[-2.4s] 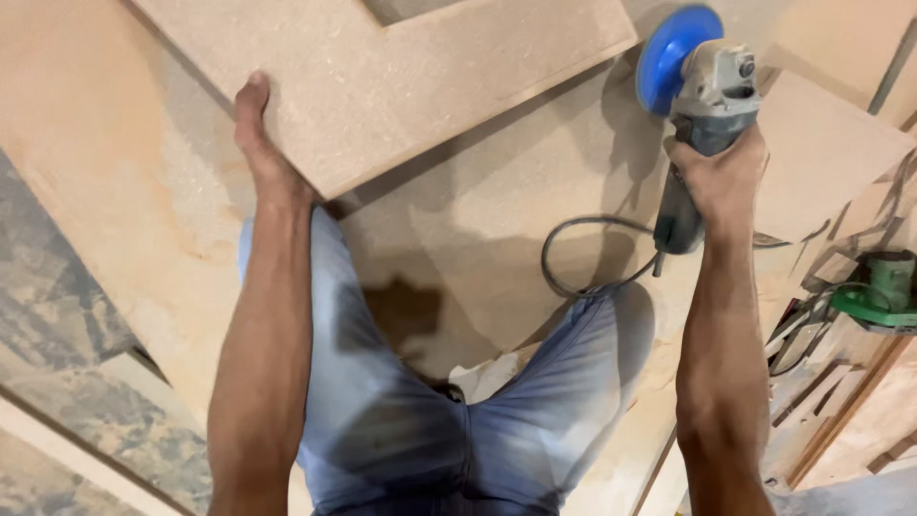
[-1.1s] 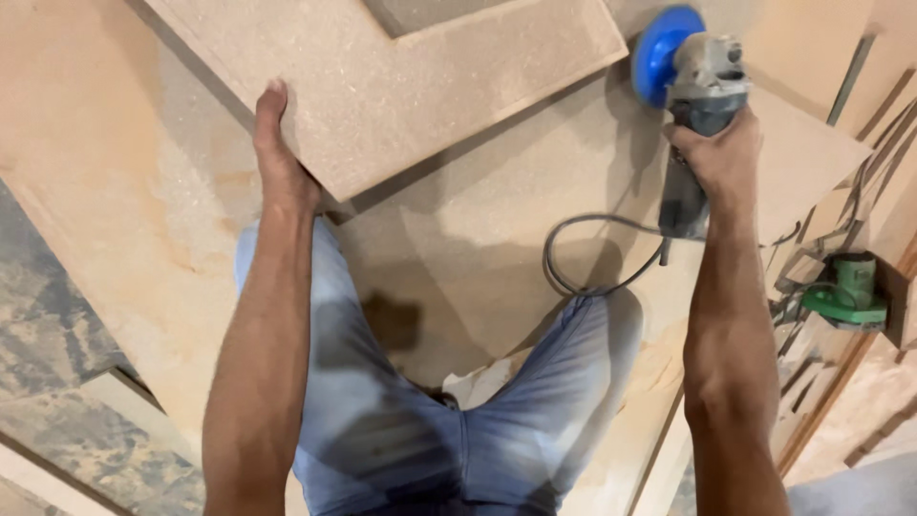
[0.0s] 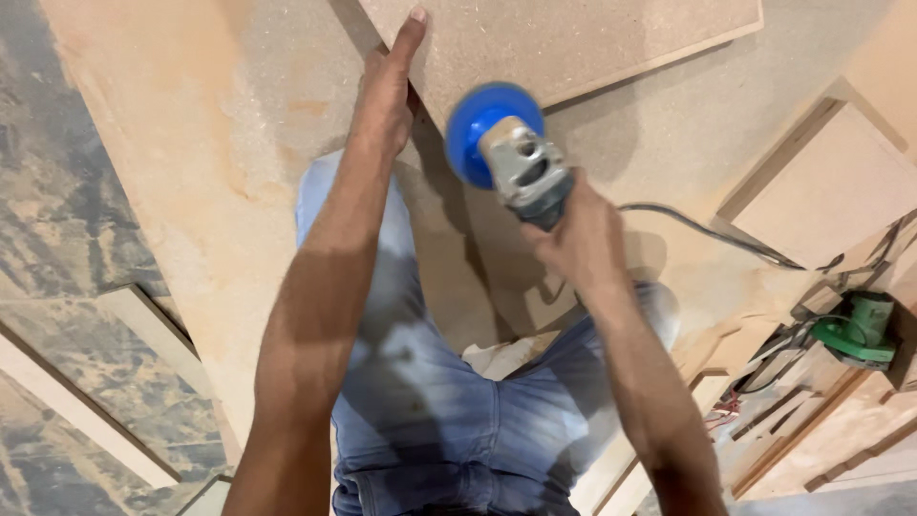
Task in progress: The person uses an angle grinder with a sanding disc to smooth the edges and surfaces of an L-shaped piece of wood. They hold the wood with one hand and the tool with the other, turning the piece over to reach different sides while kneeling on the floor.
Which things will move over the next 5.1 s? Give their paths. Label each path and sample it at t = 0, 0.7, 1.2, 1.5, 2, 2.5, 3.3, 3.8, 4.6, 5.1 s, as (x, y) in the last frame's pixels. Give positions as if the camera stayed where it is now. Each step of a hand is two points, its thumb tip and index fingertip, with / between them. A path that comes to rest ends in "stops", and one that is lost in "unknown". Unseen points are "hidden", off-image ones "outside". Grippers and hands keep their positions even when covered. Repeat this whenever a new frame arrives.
L-shaped wooden piece: (523, 32) (518, 35) (496, 39) (494, 20) (466, 19) (445, 27) (436, 36) (359, 19) (362, 43) (349, 46)
angle grinder with blue sanding disc: (527, 179) (521, 195) (661, 164) (890, 124) (678, 209) (598, 205) (628, 176) (707, 170) (709, 127) (565, 175)
left hand: (419, 22)/(420, 20) (429, 30)/(402, 32) (413, 14)/(428, 16) outside outside outside (324, 11)/outside (237, 3)/outside (255, 25)/outside (233, 33)/(236, 0)
right hand: (532, 225)/(567, 179) (522, 237)/(555, 190) (639, 202)/(690, 159) (844, 138)/(885, 110) (633, 223)/(680, 197) (560, 240)/(604, 192) (601, 212)/(634, 164) (669, 187)/(692, 162) (681, 146)/(711, 115) (565, 219)/(591, 166)

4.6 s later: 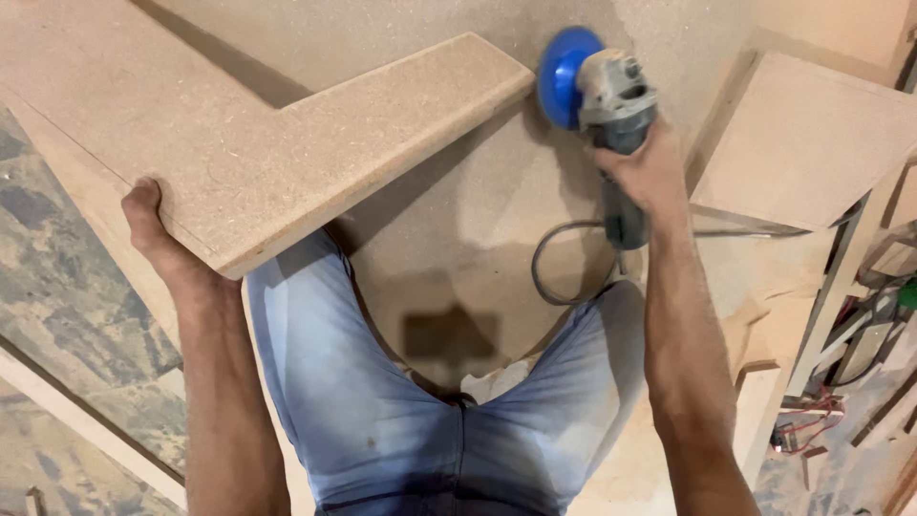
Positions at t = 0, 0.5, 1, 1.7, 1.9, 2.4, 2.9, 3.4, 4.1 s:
L-shaped wooden piece: (258, 165) (253, 168) (294, 142) (311, 142) (321, 135) (344, 131) (332, 155) (330, 144) (303, 170)
angle grinder with blue sanding disc: (616, 126) (464, 217) (427, 253) (568, 155) (511, 176) (398, 247) (610, 114) (423, 247) (643, 91)
left hand: (146, 191)/(159, 164) (142, 198)/(162, 165) (195, 182)/(229, 151) (214, 183)/(246, 150) (229, 172)/(252, 146) (261, 171)/(271, 163) (240, 187)/(269, 156) (247, 183)/(269, 160) (211, 213)/(240, 173)
right hand: (593, 152)/(616, 113) (475, 257)/(488, 202) (423, 294)/(438, 234) (542, 185)/(563, 150) (491, 214)/(514, 165) (412, 292)/(418, 230) (580, 147)/(600, 110) (426, 287)/(438, 231) (624, 119)/(640, 83)

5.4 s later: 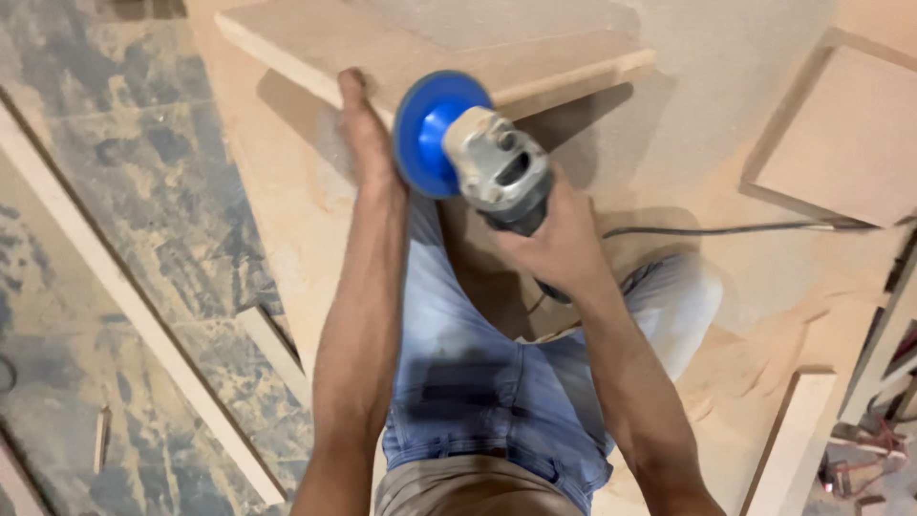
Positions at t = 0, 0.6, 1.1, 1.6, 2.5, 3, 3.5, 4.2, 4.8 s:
L-shaped wooden piece: (418, 64) (419, 87) (403, 76) (413, 78) (413, 58) (365, 89) (335, 132) (379, 150) (443, 151)
angle grinder with blue sanding disc: (504, 179) (624, 154) (496, 182) (647, 146) (582, 137) (676, 134) (591, 167) (713, 183) (874, 262)
left hand: (350, 76)/(357, 75) (327, 74)/(345, 71) (333, 70)/(348, 63) (330, 57)/(333, 64) (317, 21)/(340, 38) (274, 79)/(276, 65) (254, 141)/(268, 132) (436, 171)/(444, 109) (438, 225)/(467, 140)
right hand: (490, 221)/(516, 158) (595, 185)/(615, 156) (481, 224)/(505, 165) (615, 167)/(639, 142) (558, 175)/(587, 130) (640, 160)/(668, 135) (565, 198)/(587, 161) (674, 192)/(696, 173) (795, 264)/(859, 231)

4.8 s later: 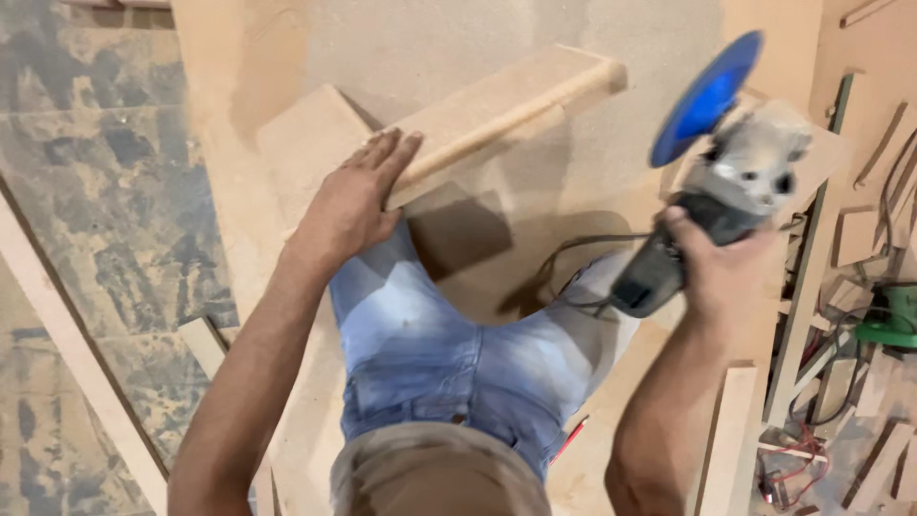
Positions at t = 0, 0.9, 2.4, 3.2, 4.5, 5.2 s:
L-shaped wooden piece: (394, 143) (423, 123) (401, 156) (455, 224) (463, 116) (443, 175)
angle grinder with blue sanding disc: (721, 198) (757, 267) (722, 258) (755, 300) (761, 303) (596, 239)
left hand: (390, 212)/(413, 133) (426, 170)/(445, 101) (422, 174)/(400, 164) (243, 94)/(293, 63) outside/(280, 38) (257, 53)/(277, 120)
right hand: (669, 207)/(707, 180) (689, 285)/(773, 258) (689, 259)/(720, 247) (720, 295)/(755, 276) (721, 304)/(769, 274) (566, 259)/(581, 235)

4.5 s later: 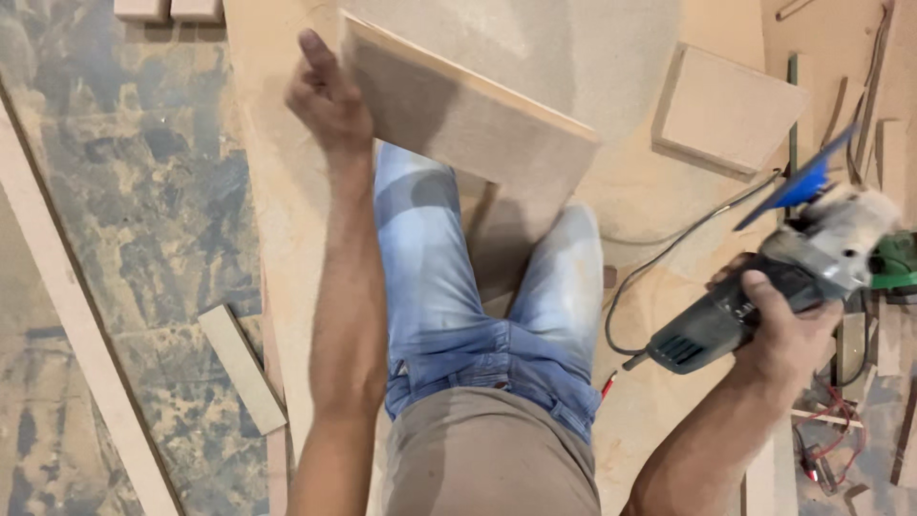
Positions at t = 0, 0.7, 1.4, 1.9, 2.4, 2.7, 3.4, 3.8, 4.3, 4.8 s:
L-shaped wooden piece: (494, 146) (483, 196) (477, 196) (465, 196) (470, 195) (483, 191) (447, 206) (450, 209) (465, 197) (461, 201)
angle grinder with blue sanding disc: (788, 272) (627, 240) (596, 193) (529, 133) (568, 159) (643, 203) (497, 175) (498, 186) (569, 181) (520, 148)
left hand: (308, 35)/(335, 95) (330, 100)/(336, 160) (327, 117)/(327, 171) (331, 111)/(329, 166) (319, 116)/(320, 172) (313, 117)/(320, 175) (305, 115)/(317, 173) (304, 116)/(316, 173) (312, 118)/(321, 176) (315, 115)/(322, 172)
right hand: (753, 279)/(788, 247) (602, 261)/(611, 239) (581, 230)/(582, 195) (522, 180)/(516, 127) (560, 196)/(553, 151) (624, 216)/(624, 206) (483, 222)/(502, 159) (497, 233)/(520, 175) (560, 219)/(567, 177) (519, 191)/(511, 141)

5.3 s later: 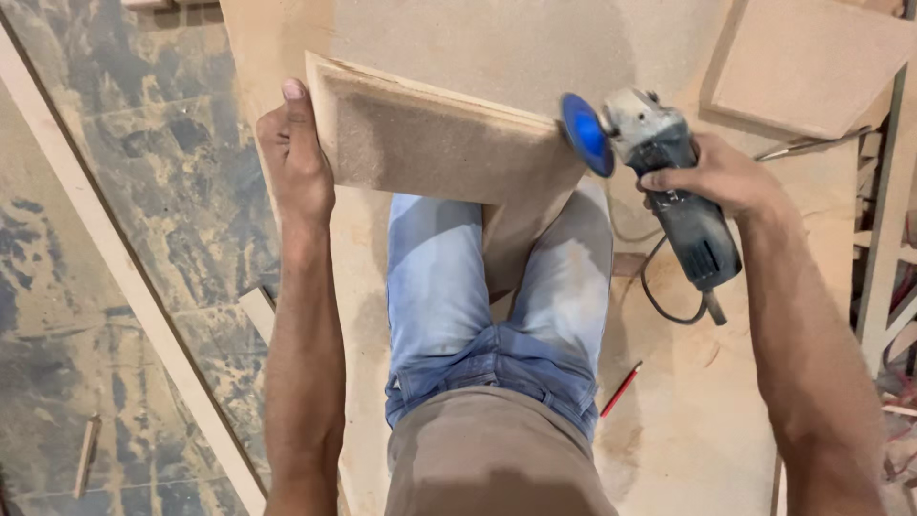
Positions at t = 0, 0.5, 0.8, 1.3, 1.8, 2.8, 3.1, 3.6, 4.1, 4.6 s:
L-shaped wooden piece: (480, 165) (485, 170) (482, 160) (468, 194) (500, 179) (551, 134) (549, 121) (520, 89) (560, 85) (543, 107)
angle grinder with blue sanding disc: (666, 172) (524, 87) (652, 153) (551, 169) (690, 213) (780, 303) (775, 279) (644, 159) (535, 110) (502, 104)
left hand: (289, 92)/(310, 158) (299, 92)/(317, 155) (289, 92)/(323, 145) (291, 98)/(330, 149) (375, 92)/(367, 121) outside outside outside outside outside
right hand: (648, 186)/(649, 160) (537, 134)/(532, 98) (633, 180)/(628, 159) (543, 212)/(550, 157) (665, 237)/(672, 212) (782, 314)/(766, 278) (793, 276)/(772, 255) (604, 185)/(652, 151) (504, 153)/(539, 121) (482, 152)/(528, 108)

